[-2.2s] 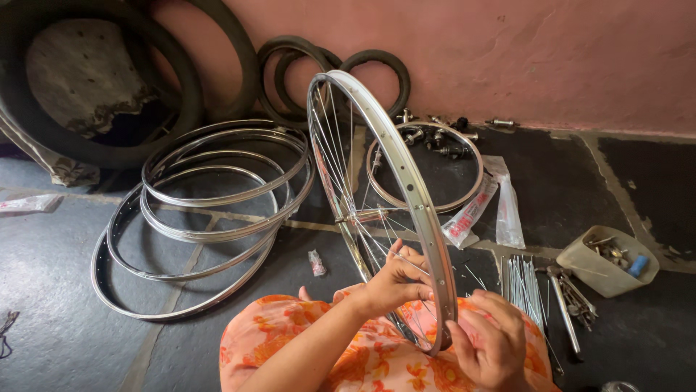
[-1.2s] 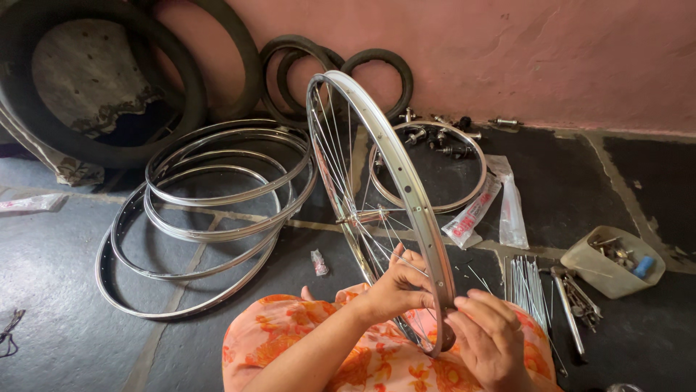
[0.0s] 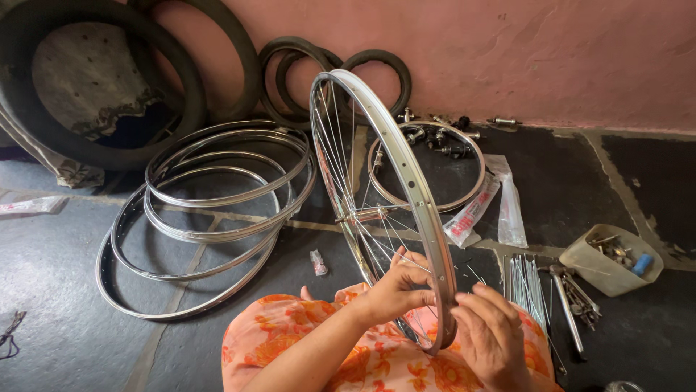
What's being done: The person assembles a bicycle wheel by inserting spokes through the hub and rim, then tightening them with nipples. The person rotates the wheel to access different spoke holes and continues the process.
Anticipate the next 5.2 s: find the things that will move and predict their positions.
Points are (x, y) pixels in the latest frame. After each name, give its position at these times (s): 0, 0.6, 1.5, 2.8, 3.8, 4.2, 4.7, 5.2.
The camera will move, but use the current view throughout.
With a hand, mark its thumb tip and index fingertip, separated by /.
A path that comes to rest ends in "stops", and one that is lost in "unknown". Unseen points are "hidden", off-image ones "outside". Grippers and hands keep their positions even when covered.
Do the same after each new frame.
right hand: (456, 312)/(456, 303) (450, 308)/(451, 303) (448, 312)/(455, 305) (447, 310)/(448, 303) (453, 309)/(450, 301) (451, 307)/(452, 300) (443, 312)/(449, 306) (478, 307)/(473, 300)

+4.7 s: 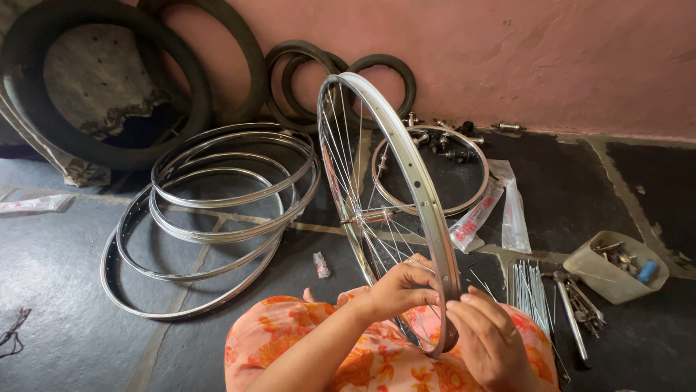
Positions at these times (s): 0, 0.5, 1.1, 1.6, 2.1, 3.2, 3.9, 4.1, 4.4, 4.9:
silver spoked bicycle wheel: (381, 216) (379, 216) (378, 213) (331, 203) (337, 195) (355, 189) (362, 188) (374, 192) (375, 192) (369, 189)
left hand: (444, 304)/(444, 301) (442, 305)/(442, 302) (430, 298)/(443, 282) (336, 279)/(331, 244) (291, 269)/(299, 221) (270, 252)/(281, 201) (270, 254)/(278, 206) (277, 258)/(287, 206) (281, 257)/(285, 203) (283, 248)/(283, 200)
right hand: (448, 317)/(454, 310) (484, 312)/(479, 305) (445, 326)/(445, 310) (362, 295)/(358, 289) (354, 206)/(350, 198) (374, 185)/(370, 185) (376, 189)/(371, 191) (379, 193)/(379, 193) (395, 205)/(393, 205) (405, 222)/(404, 223)

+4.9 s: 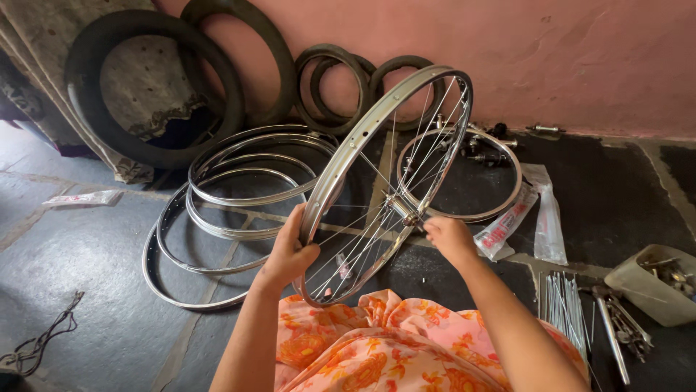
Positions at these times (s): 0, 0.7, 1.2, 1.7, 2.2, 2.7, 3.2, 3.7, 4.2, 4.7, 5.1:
silver spoked bicycle wheel: (391, 196) (388, 184) (388, 179) (384, 192) (376, 192) (373, 192) (386, 189) (387, 188) (396, 187) (414, 180) (410, 179)
left hand: (313, 247)/(315, 204) (316, 236)/(315, 188) (373, 154)/(375, 101) (402, 97)/(398, 75) (379, 102)/(381, 83) (376, 95)/(376, 74) (407, 75)/(400, 23) (342, 235)/(346, 191) (353, 136)/(376, 108) (382, 108)/(415, 78) (394, 103)/(410, 75)
right hand: (426, 227)/(425, 228) (623, 388)/(622, 387) (604, 355)/(607, 346) (444, 308)/(441, 299) (424, 296)/(419, 291) (417, 308)/(412, 303) (387, 210)/(375, 193) (398, 208)/(388, 199) (423, 220)/(417, 189) (409, 239)/(409, 227) (413, 234)/(414, 229)

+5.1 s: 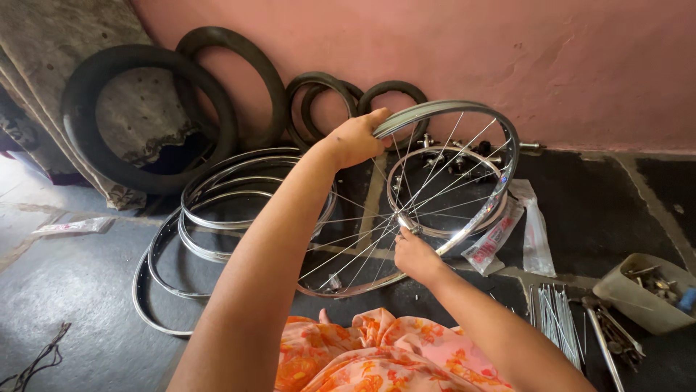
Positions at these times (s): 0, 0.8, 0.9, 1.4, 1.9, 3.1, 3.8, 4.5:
silver spoked bicycle wheel: (399, 207) (403, 205) (403, 205) (409, 207) (413, 209) (422, 209) (409, 209) (404, 208)
left hand: (382, 145)/(394, 122) (400, 125)/(394, 126) (402, 122)/(396, 123) (412, 119)/(406, 128) (420, 120)/(412, 131) (445, 138)/(429, 119) (421, 139)/(410, 123) (407, 137)/(398, 117)
right hand: (405, 256)/(406, 251) (396, 247)/(394, 243) (399, 242)/(396, 236) (404, 225)/(402, 220) (419, 220)/(417, 218) (426, 215)/(428, 211) (423, 212)/(433, 203) (387, 294)/(381, 284)

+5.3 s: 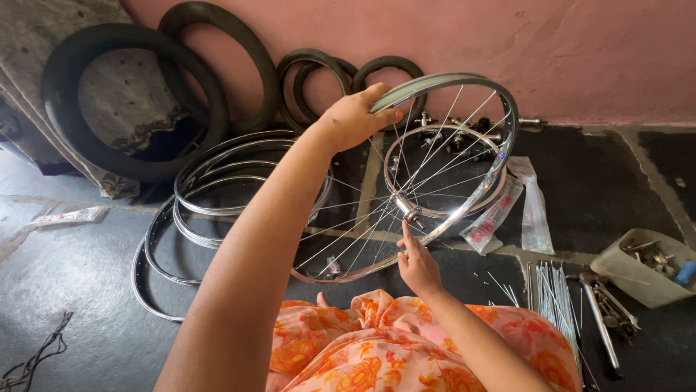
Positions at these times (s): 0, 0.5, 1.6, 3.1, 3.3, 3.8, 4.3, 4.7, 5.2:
silver spoked bicycle wheel: (398, 187) (398, 187) (397, 188) (392, 185) (392, 186) (390, 198) (374, 201) (399, 207) (401, 217)
left hand: (402, 115)/(391, 100) (402, 116)/(390, 104) (401, 117)/(390, 105) (376, 122)/(371, 107) (381, 106)/(381, 109) (375, 123)/(394, 134) (342, 140)/(359, 140) (409, 185)/(416, 173) (428, 217)/(434, 223)
right hand: (401, 254)/(406, 220) (401, 252)/(407, 217) (391, 249)/(410, 210) (379, 247)/(401, 207) (386, 241)/(398, 211) (430, 223)/(427, 208) (445, 226)/(441, 215) (421, 275)/(407, 259) (466, 311)/(445, 289)

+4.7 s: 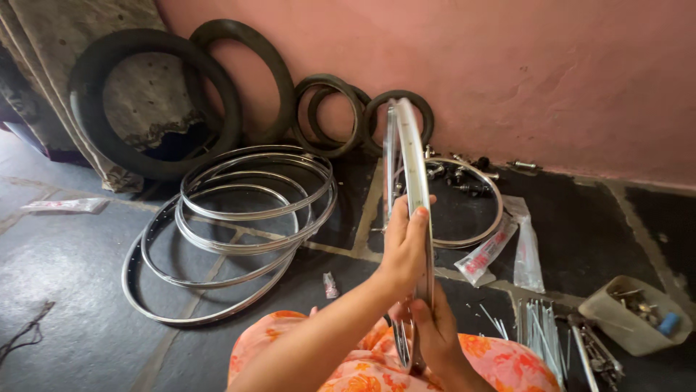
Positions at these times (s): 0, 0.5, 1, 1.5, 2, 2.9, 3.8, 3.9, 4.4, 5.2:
silver spoked bicycle wheel: (407, 231) (406, 242) (396, 240) (397, 237) (397, 236) (396, 237) (398, 239) (399, 239) (376, 229) (377, 212)
left hand: (420, 210)/(427, 200) (432, 245)/(437, 252) (425, 245)/(430, 250) (431, 246)/(436, 246) (433, 251)/(439, 247) (431, 250)/(436, 243) (433, 257)/(437, 256) (437, 257)/(444, 256) (385, 259)/(367, 204) (320, 183)/(342, 148)
right hand: (422, 301)/(408, 284) (462, 344)/(442, 319) (467, 314)/(473, 285) (435, 253)/(437, 244) (434, 256)/(436, 246) (431, 255)/(439, 245) (507, 270)/(500, 267) (477, 303)/(469, 298) (428, 321)/(424, 315) (547, 357)/(547, 358)

